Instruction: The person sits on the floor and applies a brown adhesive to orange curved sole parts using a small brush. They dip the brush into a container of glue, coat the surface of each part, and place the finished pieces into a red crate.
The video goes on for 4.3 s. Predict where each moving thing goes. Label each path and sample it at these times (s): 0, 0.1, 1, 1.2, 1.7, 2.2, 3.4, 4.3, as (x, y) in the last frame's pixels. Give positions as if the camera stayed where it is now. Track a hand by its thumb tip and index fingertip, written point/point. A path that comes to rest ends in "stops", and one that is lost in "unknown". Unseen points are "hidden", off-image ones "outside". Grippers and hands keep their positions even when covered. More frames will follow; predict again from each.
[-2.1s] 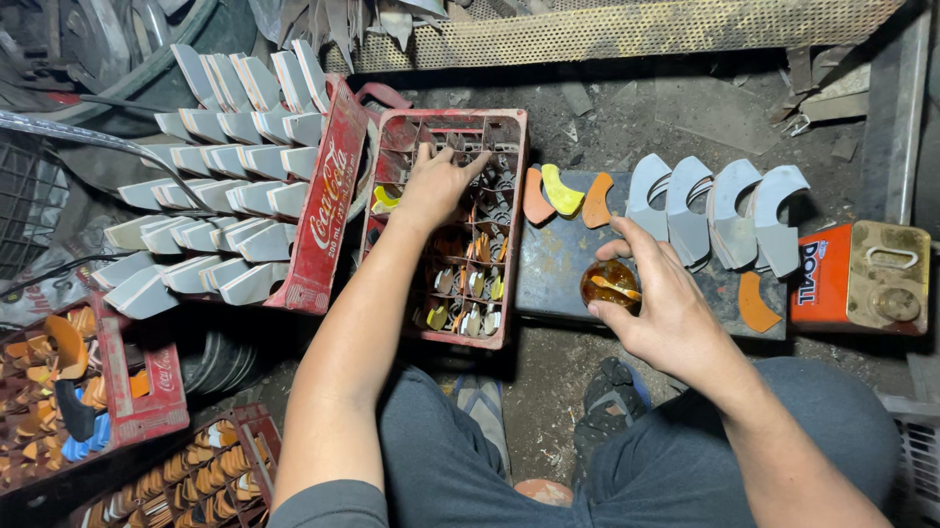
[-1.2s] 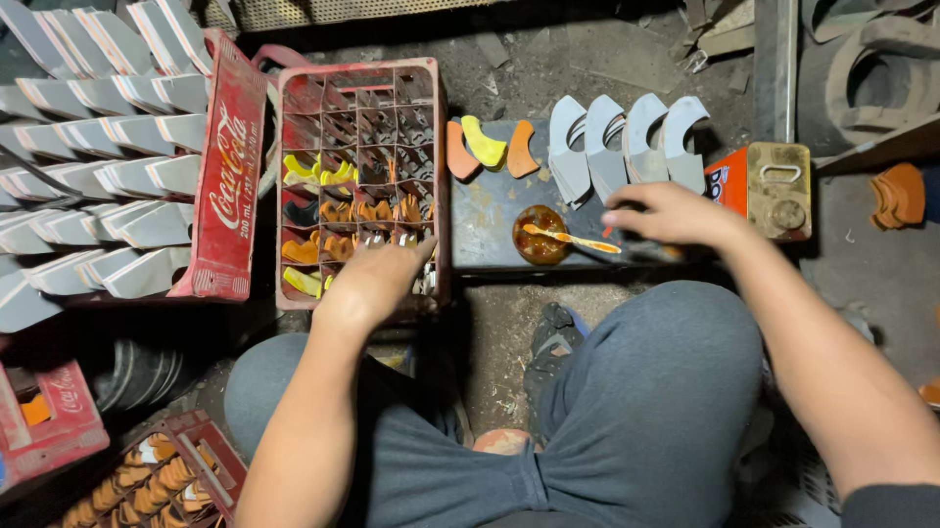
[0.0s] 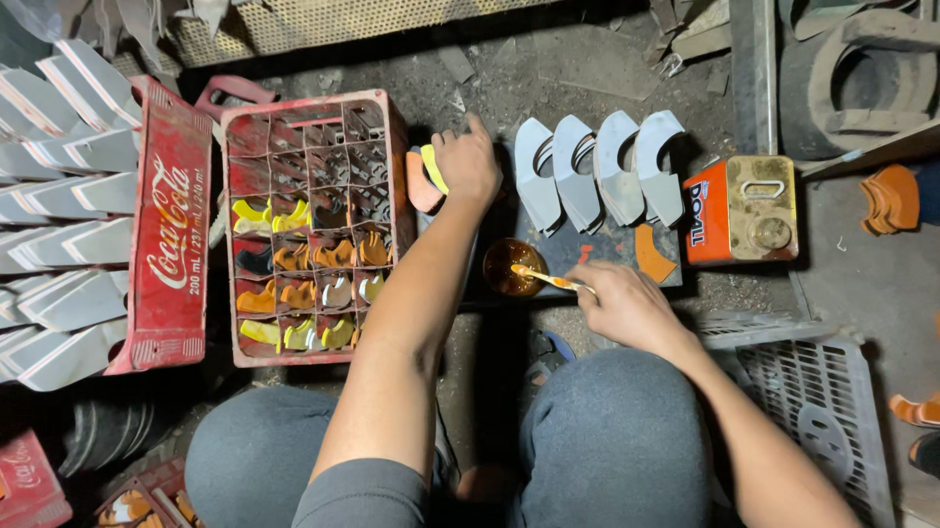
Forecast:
glue toothbrush: (552, 280) (554, 277) (537, 284) (540, 282) (533, 280) (534, 287) hidden hidden
orange curved sole piece: hidden hidden hidden hidden (495, 185) (423, 273) (495, 349) (516, 398)
left hand: (488, 155)/(466, 99) (484, 156)/(464, 106) (487, 158)/(467, 93) (484, 158)/(464, 91) (490, 142)/(457, 94) (414, 245)/(365, 181) (501, 333)/(430, 251) (483, 328)/(530, 285)
right hand: (586, 289)/(575, 276) (585, 291)/(575, 276) (559, 302)/(549, 291) (563, 301)/(555, 285) (551, 289)/(541, 271) (540, 263)/(531, 250) (521, 318)/(514, 294) (528, 323)/(507, 279)

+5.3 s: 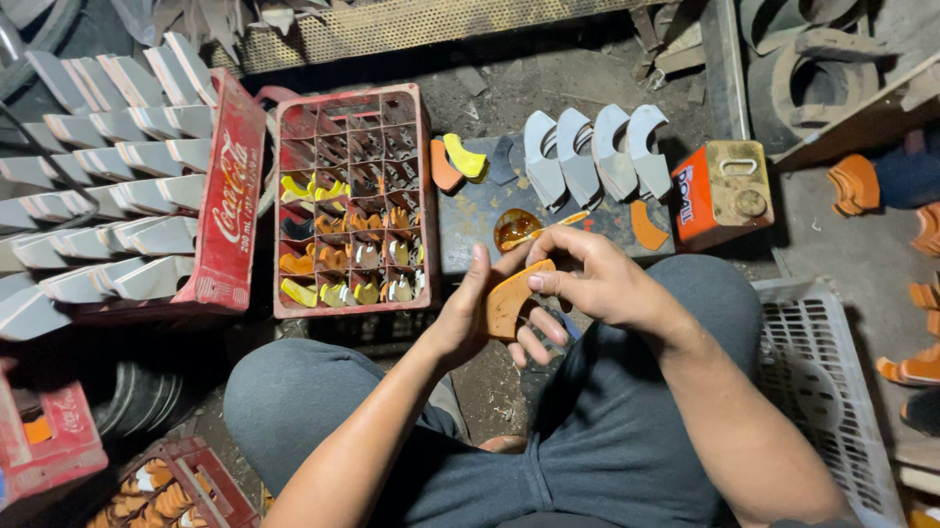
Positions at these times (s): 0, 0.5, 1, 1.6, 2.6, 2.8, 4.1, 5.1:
orange curved sole piece: (510, 299) (746, 286) (789, 305) (700, 369) (641, 259) (572, 224) (507, 212) (468, 209)
orange curved sole piece: hidden hidden hidden hidden (771, 246) (660, 194) hidden (481, 250)
left hand: (469, 245)/(545, 240) (432, 225)/(473, 222) (460, 231)/(474, 218) (431, 240)/(438, 221) (551, 258)/(568, 216) (520, 236)/(557, 221) (473, 254)/(505, 261) (468, 251)/(502, 243)
right hand: (529, 280)/(529, 267) (780, 280)/(775, 281) (804, 317)/(798, 317) (675, 360)/(701, 374) (711, 259)/(708, 243) (607, 208)/(600, 199) (497, 306)/(430, 249) (508, 251)/(482, 218)

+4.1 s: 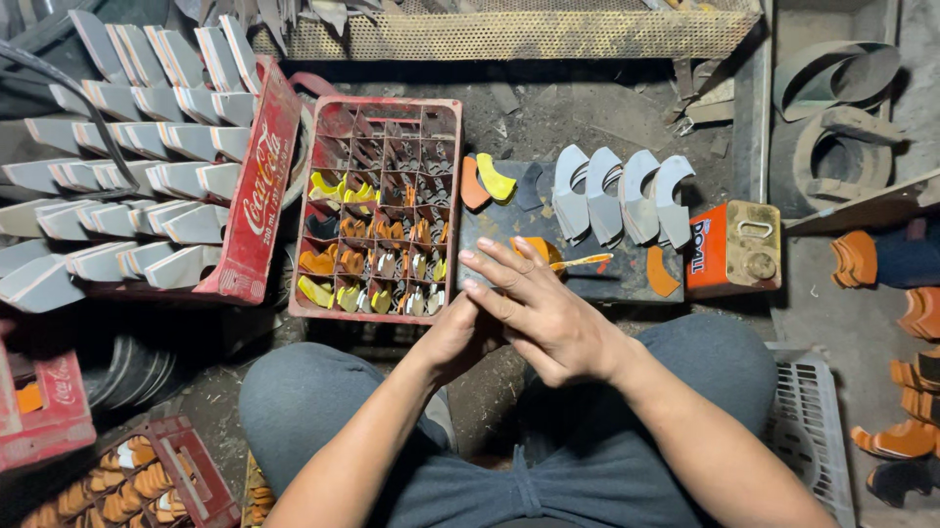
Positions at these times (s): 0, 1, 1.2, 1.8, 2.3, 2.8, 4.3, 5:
orange curved sole piece: (536, 249) (499, 242) (500, 244) (541, 278) (542, 285) (574, 279) (513, 237) (522, 262)
orange curved sole piece: hidden (502, 280) (504, 280) (511, 250) (523, 252) (493, 249) (487, 242) hidden
left hand: (493, 281)/(522, 292) (490, 279)/(523, 275) (492, 281)/(523, 281) (493, 285)/(521, 282) (503, 286)/(532, 290) (509, 292)/(519, 274) (497, 264)/(486, 226) (495, 271)/(527, 265)
right hand: (517, 342)/(464, 282) (535, 290)/(517, 258) (536, 289)/(520, 257) (582, 258)/(569, 261) (569, 254)/(557, 257) (600, 243)/(586, 245) (511, 298)/(514, 292) (536, 281)/(541, 223)

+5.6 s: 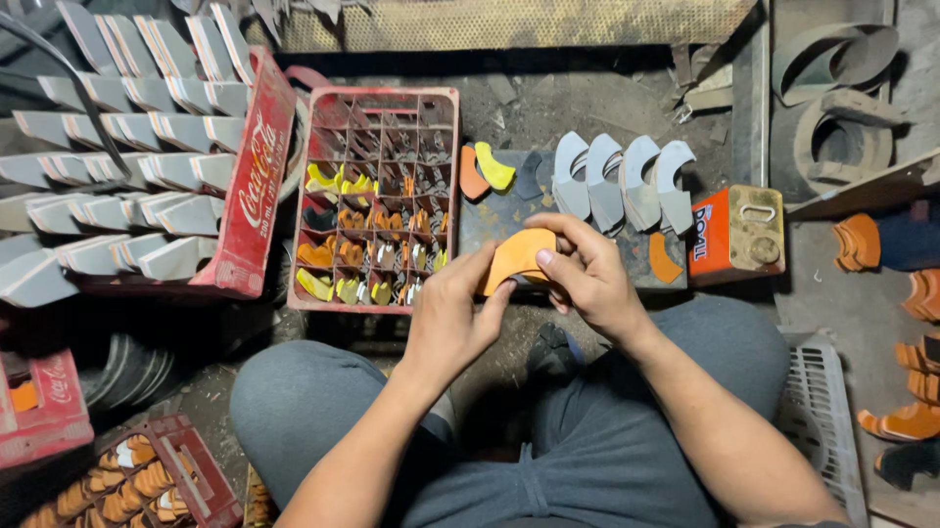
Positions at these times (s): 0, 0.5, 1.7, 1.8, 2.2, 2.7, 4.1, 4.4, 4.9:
amber glue bowl: (541, 253) (541, 253) (536, 242) (538, 245) (523, 277) (524, 247) stops
glue toothbrush: (561, 261) (561, 261) (572, 229) (588, 210) (569, 253) (590, 235) (574, 250) (561, 238) (593, 227)
orange curved sole piece: (519, 257) (497, 258) (505, 232) (505, 232) (499, 246) (478, 233) (458, 201) (467, 211) (501, 207)
left hand: (509, 286)/(497, 236) (486, 274)/(475, 258) (545, 257)/(502, 243) (547, 260)/(497, 244) (531, 282)/(481, 252) (516, 241)/(475, 234) (469, 236)/(459, 223) (478, 243)/(462, 229) (496, 234)/(493, 216)
right hand: (540, 258)/(526, 230) (578, 256)/(561, 202) (608, 246)/(606, 247) (626, 235)/(626, 233) (588, 271)/(588, 268) (624, 267)/(616, 258) (610, 260)/(603, 250) (601, 256)/(595, 248) (689, 241)/(674, 228)

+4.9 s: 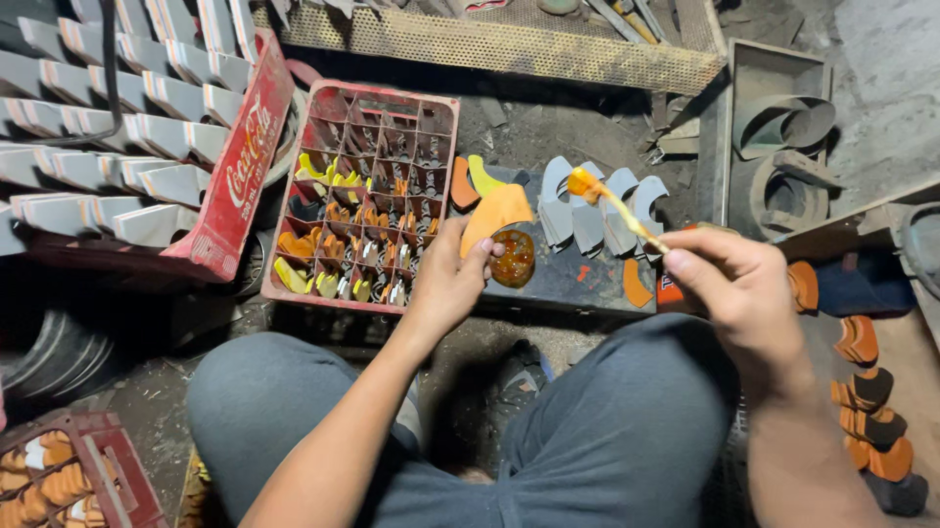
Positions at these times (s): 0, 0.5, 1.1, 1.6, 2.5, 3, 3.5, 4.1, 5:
glue toothbrush: (620, 210) (545, 232) (542, 225) (508, 246) (524, 235) (516, 236) (507, 239) (520, 225) (508, 240)
orange curved sole piece: (493, 214) (478, 211) (473, 217) (468, 214) (462, 209) (467, 216) (469, 217) (471, 221) (465, 215)
left hand: (487, 240)/(485, 223) (459, 235)/(471, 210) (459, 240)/(439, 205) (453, 241)/(432, 210) (446, 239)/(429, 211) (454, 244)/(435, 213) (457, 245)/(436, 211) (459, 248)/(437, 209) (452, 243)/(432, 207)
right hand: (672, 258)/(658, 246) (581, 272)/(576, 260) (570, 264)/(569, 252) (550, 276)/(549, 265) (558, 271)/(556, 262) (549, 267)/(548, 258) (541, 273)/(538, 263) (544, 267)/(544, 258) (535, 280)/(536, 271)

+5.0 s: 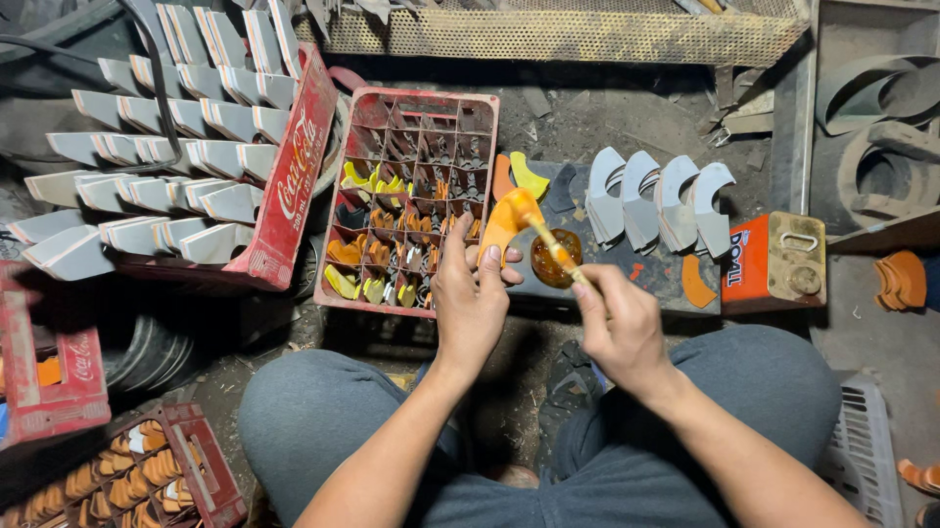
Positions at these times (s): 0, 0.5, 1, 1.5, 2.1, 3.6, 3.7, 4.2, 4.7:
glue toothbrush: (551, 243) (536, 256) (550, 242) (550, 246) (544, 246) (562, 238) (556, 246) (569, 244) (568, 263)
orange curved sole piece: (505, 219) (502, 218) (506, 222) (504, 224) (508, 225) (497, 227) (495, 230) (501, 236) (504, 256)
left hand: (492, 249)/(471, 212) (490, 248)/(469, 212) (492, 250)/(472, 214) (491, 249)/(469, 214) (494, 253)/(472, 213) (478, 251)/(465, 218) (478, 252)/(466, 221) (479, 259)/(469, 224) (482, 274)/(476, 232)
right hand: (580, 286)/(582, 276) (574, 288)/(572, 276) (582, 279)/(581, 268) (585, 282)/(582, 271) (572, 280)/(571, 272) (598, 268)/(597, 258) (598, 277)/(595, 265) (610, 273)/(607, 261) (620, 277)/(615, 264)

